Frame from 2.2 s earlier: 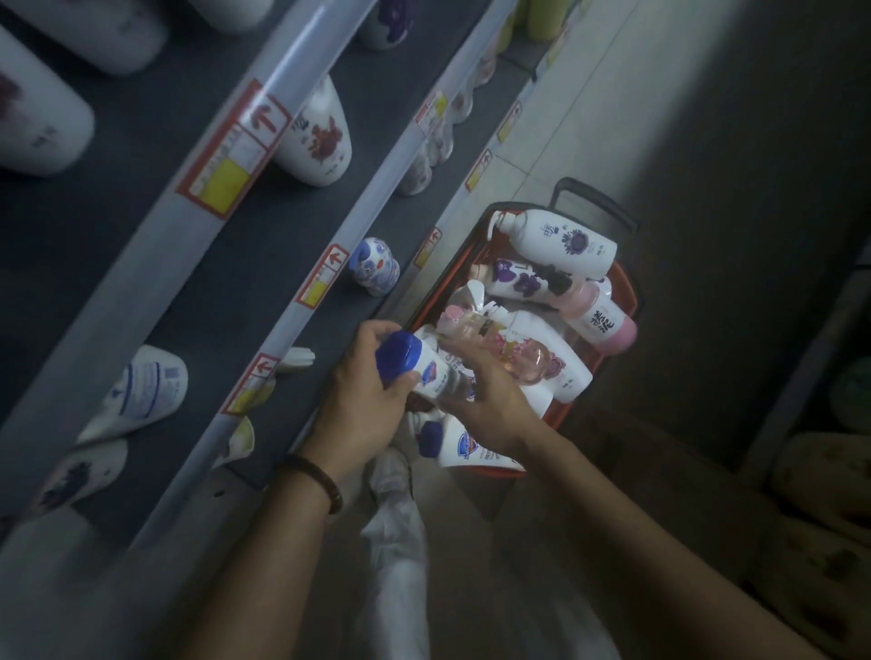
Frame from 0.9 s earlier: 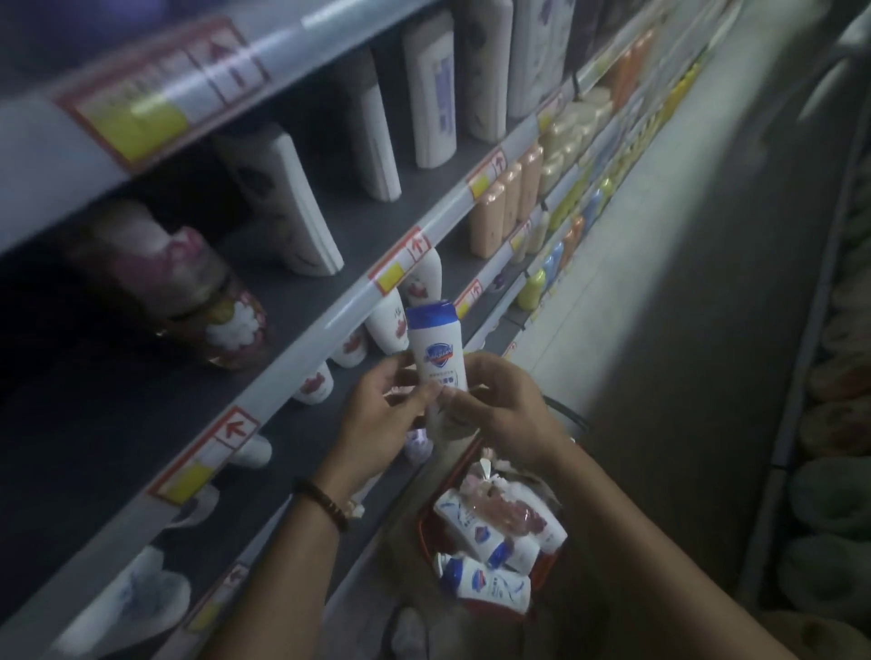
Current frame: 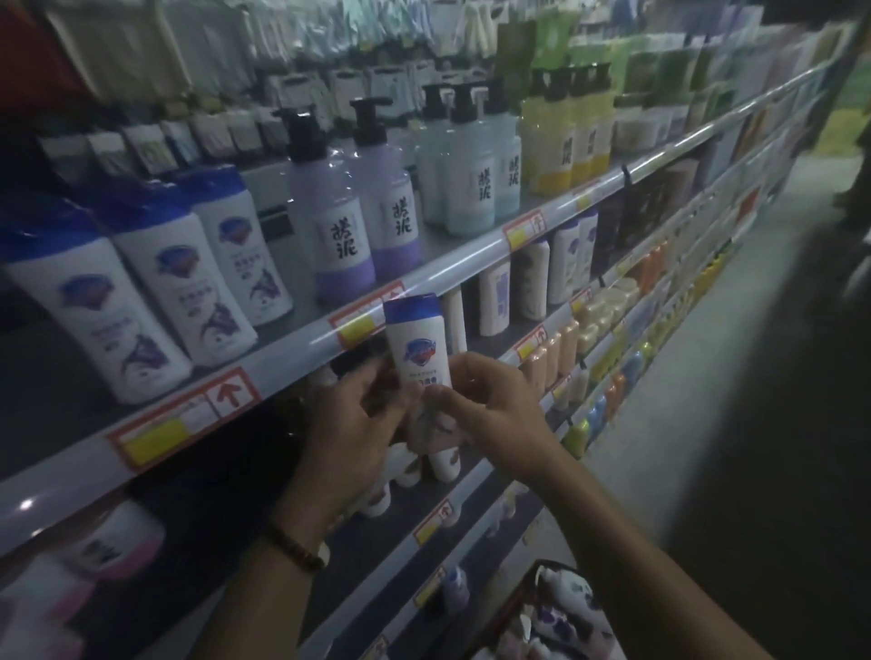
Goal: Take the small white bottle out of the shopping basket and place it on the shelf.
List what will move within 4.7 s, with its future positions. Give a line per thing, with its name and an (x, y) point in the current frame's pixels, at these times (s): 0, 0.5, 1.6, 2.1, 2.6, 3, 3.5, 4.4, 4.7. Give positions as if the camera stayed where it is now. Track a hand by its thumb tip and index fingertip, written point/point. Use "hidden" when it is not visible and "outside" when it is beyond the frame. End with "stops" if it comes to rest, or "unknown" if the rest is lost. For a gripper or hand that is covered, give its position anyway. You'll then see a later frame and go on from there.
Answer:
small white bottle with blue cap: (422, 365) (316, 308) outside outside outside outside outside outside outside
left hand: (422, 383)/(415, 353) (302, 337)/(292, 289) outside outside outside outside outside (264, 471)/(239, 441) (372, 467)/(352, 441)
right hand: (433, 386)/(430, 373) (333, 337)/(330, 319) outside outside outside outside outside (287, 453)/(277, 422) (414, 463)/(408, 437)

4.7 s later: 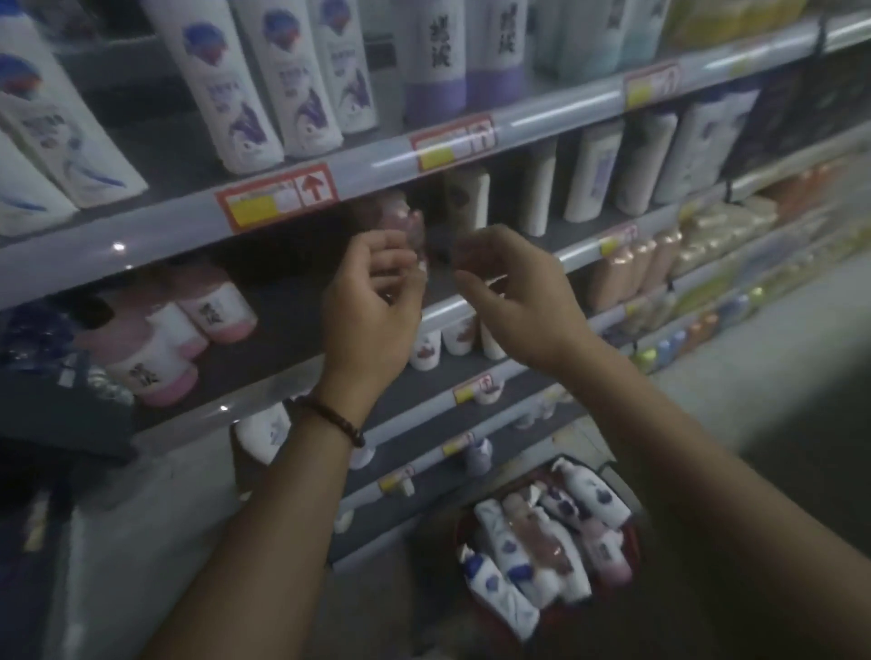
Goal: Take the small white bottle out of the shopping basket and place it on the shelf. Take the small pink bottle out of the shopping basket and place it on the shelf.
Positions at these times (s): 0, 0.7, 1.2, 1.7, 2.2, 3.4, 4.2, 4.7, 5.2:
small clear pink floral bottle: (536, 535) (536, 535) (536, 535) (536, 535) (536, 526) (534, 522) (526, 506) (522, 470) (504, 433)
left hand: (422, 269)/(409, 241) (517, 329)/(515, 305) (546, 417)/(542, 394) (548, 491)/(542, 473) (526, 531)/(523, 516) (529, 528)/(529, 523) (544, 513)/(525, 507) (543, 485)/(522, 468) (525, 456)/(504, 429)
right hand: (462, 274)/(461, 253) (553, 368)/(561, 351) (597, 448)/(602, 439) (570, 483)/(576, 475) (544, 521)/(556, 509) (530, 533)/(544, 540) (523, 529)/(538, 508) (518, 502)/(536, 474) (507, 458)/(516, 426)

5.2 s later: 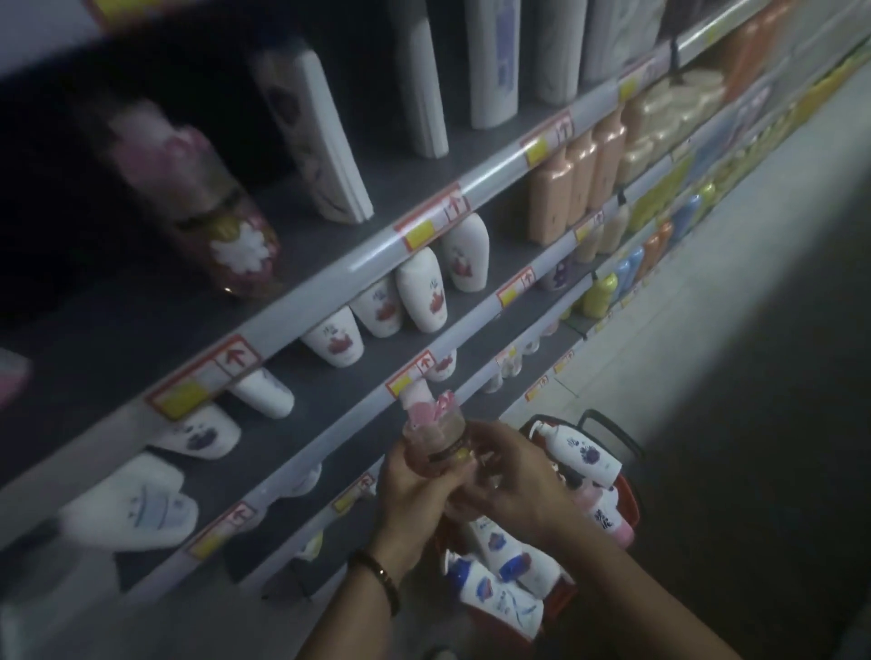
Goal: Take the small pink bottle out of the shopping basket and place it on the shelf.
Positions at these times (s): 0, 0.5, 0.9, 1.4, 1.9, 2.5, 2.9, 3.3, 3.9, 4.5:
small clear pink floral bottle: (442, 442) (313, 391) (171, 352) (26, 294) (23, 251) (64, 246) (78, 247) (106, 252) (132, 247) (138, 246)
left hand: (476, 467)/(446, 431) (375, 415)/(348, 363) (273, 402)/(245, 336) (148, 314)/(107, 273) (130, 268)/(61, 214) (140, 261)/(81, 204) (156, 257)/(90, 208) (188, 276)/(105, 240) (192, 269)/(119, 236) (195, 264)/(124, 233)
right hand: (453, 477)/(460, 425) (338, 444)/(358, 355) (228, 421)/(251, 315) (116, 362)/(145, 259) (150, 354)/(124, 247) (166, 373)/(140, 260) (177, 336)/(174, 259) (193, 266)/(244, 195) (217, 260)/(244, 195) (220, 253)/(249, 195)

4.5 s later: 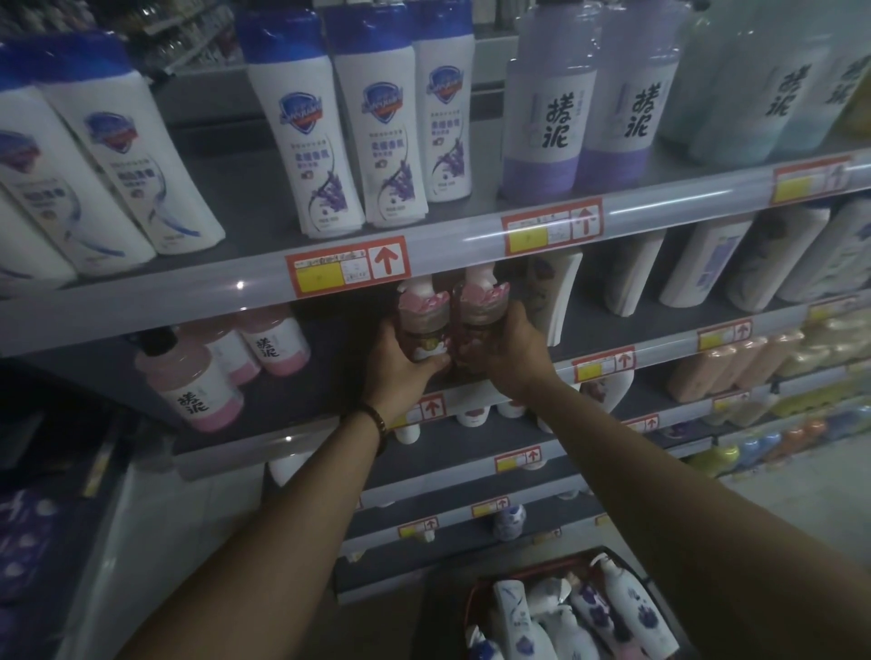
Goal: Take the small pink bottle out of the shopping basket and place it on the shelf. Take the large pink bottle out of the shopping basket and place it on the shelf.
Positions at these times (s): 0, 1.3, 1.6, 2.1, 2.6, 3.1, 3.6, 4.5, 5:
large pink bottle with black pump: (621, 640) (621, 640) (621, 640) (621, 640) (621, 640) (621, 640) outside outside (696, 657)
left hand: (450, 351)/(416, 313) (500, 392)/(499, 372) (557, 431)/(559, 418) (651, 530)/(653, 515) (701, 581)/(696, 560) (657, 625)/(653, 604) (648, 645)/(628, 617) (649, 656)/(621, 613) (659, 649)/(639, 600)
right hand: (459, 343)/(489, 310) (543, 376)/(554, 363) (594, 433)/(597, 420) (695, 550)/(698, 539) (754, 617)/(754, 608) outside/(711, 659) outside outside outside

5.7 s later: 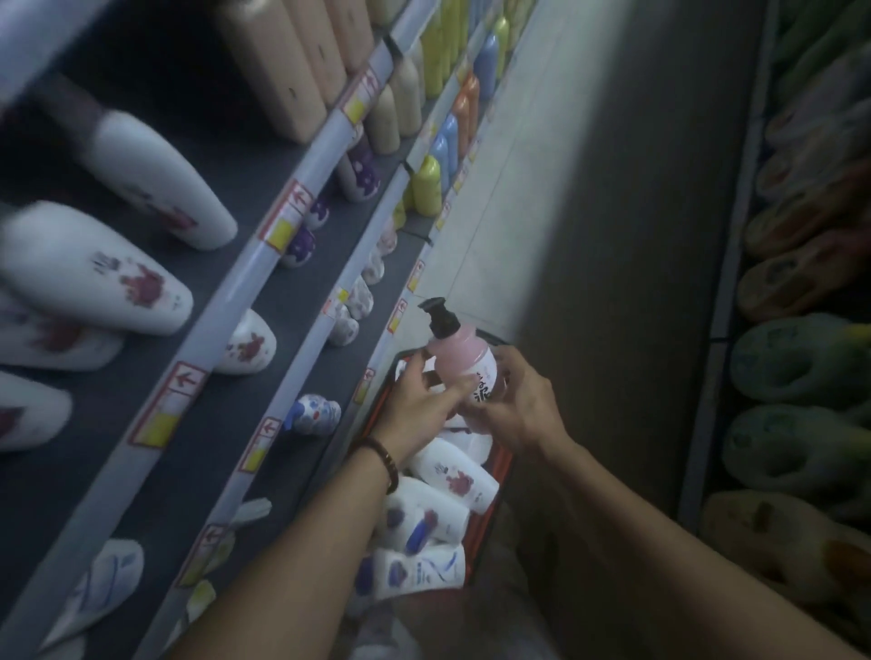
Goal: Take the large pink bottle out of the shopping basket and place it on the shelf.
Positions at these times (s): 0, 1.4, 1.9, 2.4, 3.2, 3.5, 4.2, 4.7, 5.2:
large pink bottle with black pump: (465, 365) outside hidden hidden hidden hidden hidden hidden hidden
left hand: (481, 378)/(455, 349) outside unknown

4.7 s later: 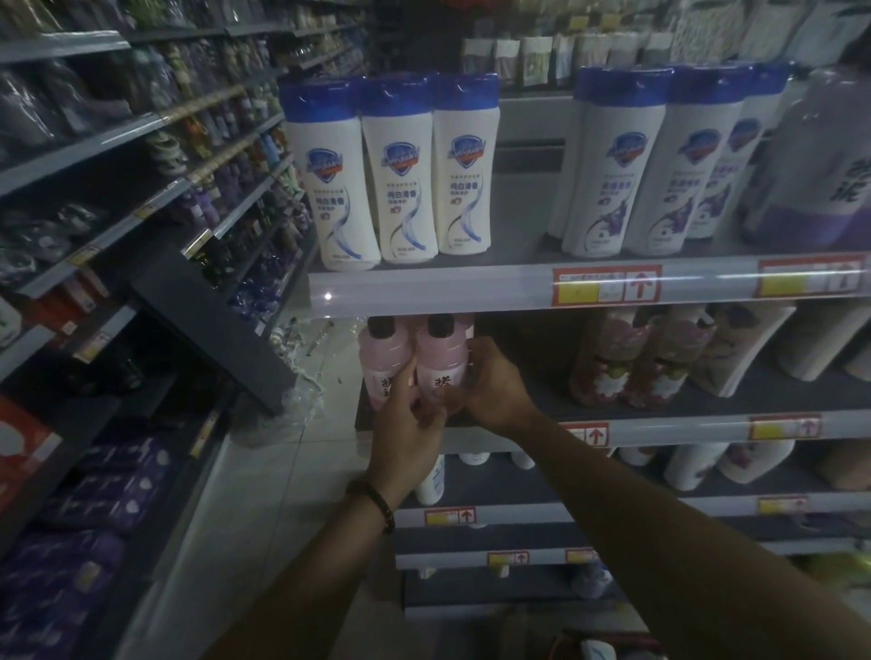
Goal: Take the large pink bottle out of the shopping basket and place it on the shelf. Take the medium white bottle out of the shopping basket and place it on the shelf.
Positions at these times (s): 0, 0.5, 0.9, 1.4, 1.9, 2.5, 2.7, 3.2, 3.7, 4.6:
left hand: (442, 401)/(429, 353) (440, 409)/(436, 372) (443, 404)/(435, 380) (489, 427)/(489, 407) (612, 459)/(616, 437) (767, 604)/(770, 584) (791, 630)/(795, 609) (749, 647)/(754, 628) outside outside
right hand: (433, 394)/(458, 350) (426, 392)/(456, 354) (422, 399)/(455, 357) (505, 378)/(505, 376) (629, 438)/(624, 440) (843, 645)/(838, 648) outside outside outside outside

